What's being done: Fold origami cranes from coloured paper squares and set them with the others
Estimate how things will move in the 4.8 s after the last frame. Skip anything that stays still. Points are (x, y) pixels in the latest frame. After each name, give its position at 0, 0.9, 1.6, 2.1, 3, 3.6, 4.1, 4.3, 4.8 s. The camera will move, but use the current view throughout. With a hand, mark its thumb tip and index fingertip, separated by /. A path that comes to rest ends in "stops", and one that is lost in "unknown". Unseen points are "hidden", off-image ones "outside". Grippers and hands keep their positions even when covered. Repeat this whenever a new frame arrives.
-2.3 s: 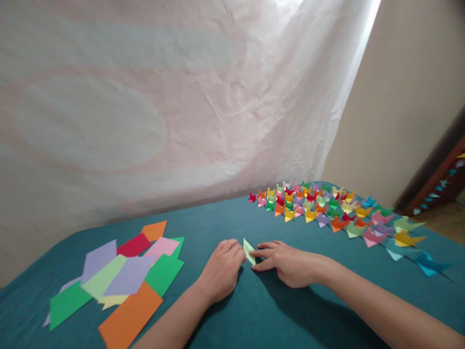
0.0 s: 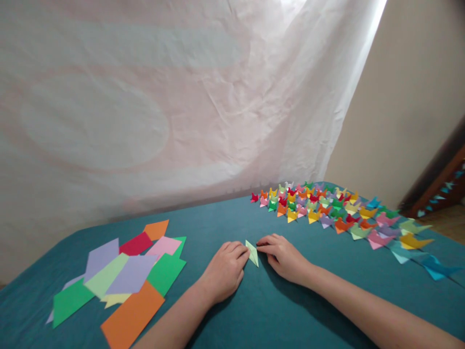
right hand: (269, 253)/(255, 253) (268, 255)/(253, 252) (266, 259)/(248, 251) (264, 260)/(247, 254) (265, 259)/(248, 254) (266, 259)/(250, 253) (265, 259)/(250, 256) (261, 259)/(252, 259) (259, 263)/(250, 260)

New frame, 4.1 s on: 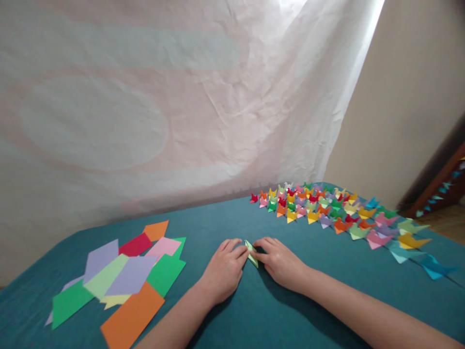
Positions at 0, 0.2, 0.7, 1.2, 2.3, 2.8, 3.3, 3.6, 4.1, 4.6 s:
light green origami paper crane: (251, 253) (251, 253) (251, 252) (251, 252) (251, 253) (251, 255) (247, 261) (249, 266) (250, 271) (251, 273)
left hand: (242, 265)/(254, 253) (242, 265)/(254, 253) (244, 265)/(253, 255) (244, 265)/(253, 254) (239, 267)/(253, 255) (250, 258)/(249, 252) (249, 253)/(247, 254) (250, 256)/(247, 259) (249, 258)/(245, 261) (250, 261)/(244, 266)
right hand: (264, 259)/(250, 257) (261, 260)/(252, 260) (259, 264)/(250, 260) (269, 271)/(251, 264) (254, 254)/(256, 249) (254, 250)/(257, 252) (248, 253)/(254, 257) (250, 257)/(253, 264) (251, 262)/(256, 271) (250, 266)/(254, 274)

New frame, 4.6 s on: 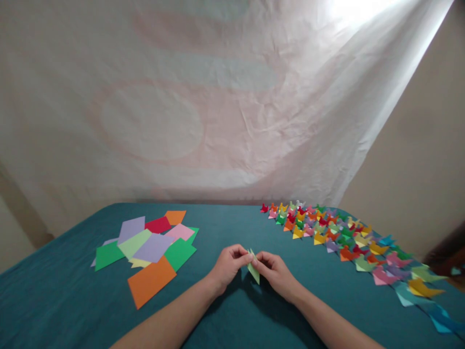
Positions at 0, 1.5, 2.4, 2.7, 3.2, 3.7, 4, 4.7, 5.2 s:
light green origami paper crane: (254, 268) (255, 269) (253, 267) (255, 262) (255, 254) (252, 247) (253, 246) (252, 256) (252, 259)
left hand: (255, 257)/(248, 261) (253, 253)/(248, 260) (252, 249)/(251, 259) (255, 251)/(256, 258) (255, 254)/(250, 259) (253, 249)/(248, 257) (247, 243)/(252, 250) (253, 254)/(253, 256) (257, 255)/(256, 259)
right hand: (254, 261)/(255, 270) (254, 263)/(256, 271) (253, 262)/(254, 270) (256, 257)/(258, 265) (258, 252)/(258, 262) (255, 257)/(255, 266) (256, 258)/(257, 268) (258, 269)/(255, 275) (263, 250)/(260, 250)

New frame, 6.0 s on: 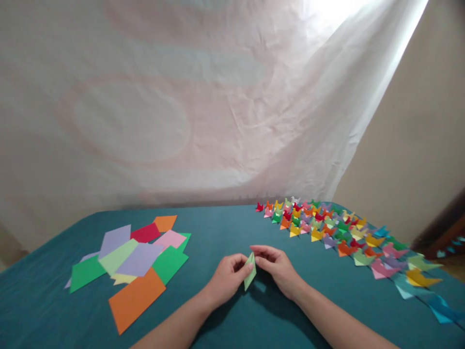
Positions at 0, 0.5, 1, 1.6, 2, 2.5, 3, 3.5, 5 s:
right hand: (255, 260)/(251, 250) (255, 260)/(250, 253) (256, 259)/(253, 255) (256, 261)/(257, 261) (256, 261)/(257, 261) stops

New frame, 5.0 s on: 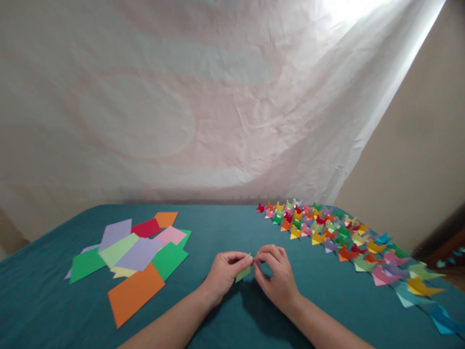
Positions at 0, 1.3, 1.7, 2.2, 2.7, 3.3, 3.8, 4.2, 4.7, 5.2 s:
left hand: (253, 260)/(255, 265) (252, 258)/(259, 259) (254, 262)/(259, 258) (257, 266)/(257, 260) (258, 266)/(259, 261) (250, 259)/(247, 245) (243, 260)/(239, 243) (243, 269)/(255, 265) (242, 277)/(253, 275) (241, 286)/(254, 284)

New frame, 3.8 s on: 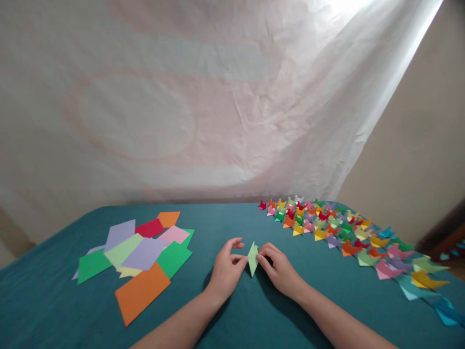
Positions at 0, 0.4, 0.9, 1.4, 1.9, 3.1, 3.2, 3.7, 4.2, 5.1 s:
left hand: (247, 257)/(243, 241) (247, 266)/(259, 262) (247, 273)/(257, 272) (246, 282)/(258, 280) (242, 275)/(256, 275) (250, 264)/(251, 267) (250, 263)/(250, 265) (250, 260)/(248, 261) (249, 270)/(257, 266) (248, 270)/(256, 267)

